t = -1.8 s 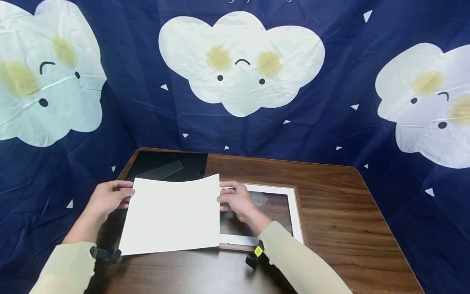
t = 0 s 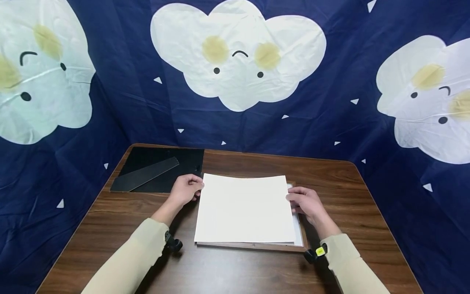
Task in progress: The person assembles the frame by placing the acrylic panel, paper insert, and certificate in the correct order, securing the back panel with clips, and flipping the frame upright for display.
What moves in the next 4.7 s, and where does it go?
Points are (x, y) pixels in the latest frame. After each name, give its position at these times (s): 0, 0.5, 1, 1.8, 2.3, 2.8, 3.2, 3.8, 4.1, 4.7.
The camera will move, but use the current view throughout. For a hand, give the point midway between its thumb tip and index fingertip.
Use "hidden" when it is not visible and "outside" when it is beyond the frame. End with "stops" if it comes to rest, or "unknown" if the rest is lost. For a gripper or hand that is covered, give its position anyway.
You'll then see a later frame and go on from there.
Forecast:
left hand: (196, 184) (204, 185) (207, 185) (206, 180) (206, 181) (205, 182) (191, 178) (165, 171) (149, 168) (124, 169)
right hand: (282, 194) (287, 197) (288, 197) (290, 195) (286, 191) (285, 193) (282, 186) (251, 174) (229, 169) (204, 165)

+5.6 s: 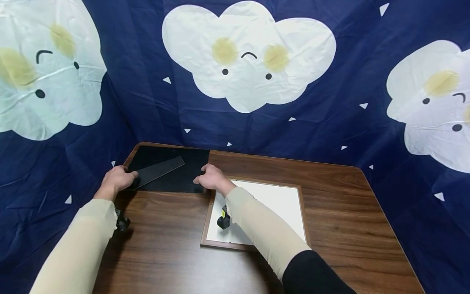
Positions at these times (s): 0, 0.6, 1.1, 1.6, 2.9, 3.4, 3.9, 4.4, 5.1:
black back panel with stand: (167, 168) (167, 169) (164, 171) (165, 172) (169, 173) (177, 171) (193, 171) (208, 172) (231, 181)
left hand: (121, 171) (120, 171) (118, 170) (115, 171) (116, 174) (130, 176) (144, 172) (157, 175) (181, 181)
right hand: (191, 175) (188, 174) (184, 178) (188, 175) (202, 176) (213, 175) (231, 177) (246, 177) (270, 188)

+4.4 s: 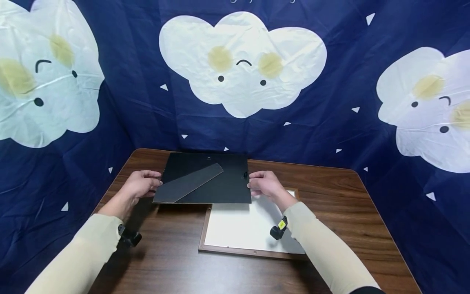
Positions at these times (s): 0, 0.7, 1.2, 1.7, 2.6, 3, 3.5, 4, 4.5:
black back panel with stand: (206, 176) (228, 185) (239, 193) (249, 204) (256, 216) stops
left hand: (155, 180) (179, 186) (189, 193) (199, 201) (205, 211) (208, 214) (206, 209) (202, 217) (207, 219)
right hand: (243, 181) (267, 191) (278, 199) (288, 206) (294, 219) stops

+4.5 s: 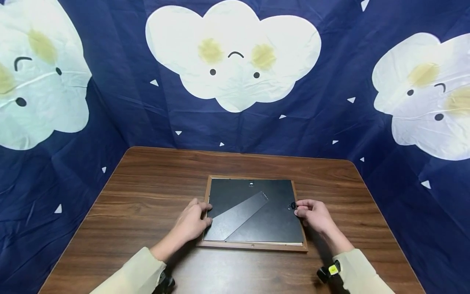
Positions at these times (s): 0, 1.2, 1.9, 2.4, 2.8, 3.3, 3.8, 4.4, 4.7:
left hand: (203, 216) (198, 206) (197, 200) (197, 200) (196, 200) (196, 201) (197, 200) (196, 196) (197, 194)
right hand: (291, 211) (290, 210) (287, 201) (288, 207) (288, 207) (287, 208) (287, 209) (286, 213) (285, 199)

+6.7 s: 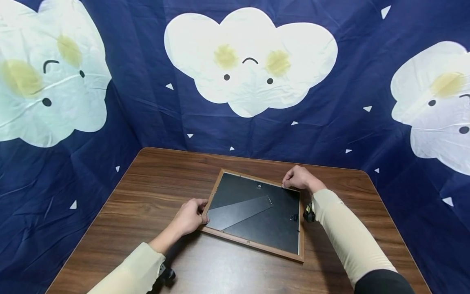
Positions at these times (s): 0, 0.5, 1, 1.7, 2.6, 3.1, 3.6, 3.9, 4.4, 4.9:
right hand: (278, 186) (277, 187) (277, 189) (267, 185) (238, 174) (235, 175) stops

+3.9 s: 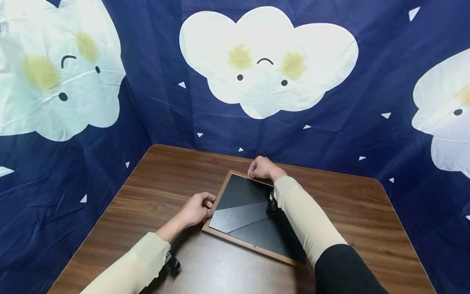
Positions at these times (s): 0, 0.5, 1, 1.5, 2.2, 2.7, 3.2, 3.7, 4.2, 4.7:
left hand: (205, 209) (206, 208) (205, 209) (205, 210) (205, 210) (206, 210) (204, 211) (206, 214) (209, 211) (213, 192)
right hand: (242, 177) (242, 179) (242, 179) (250, 180) (277, 188) (296, 195) (303, 196) (301, 192) (301, 194) (304, 202)

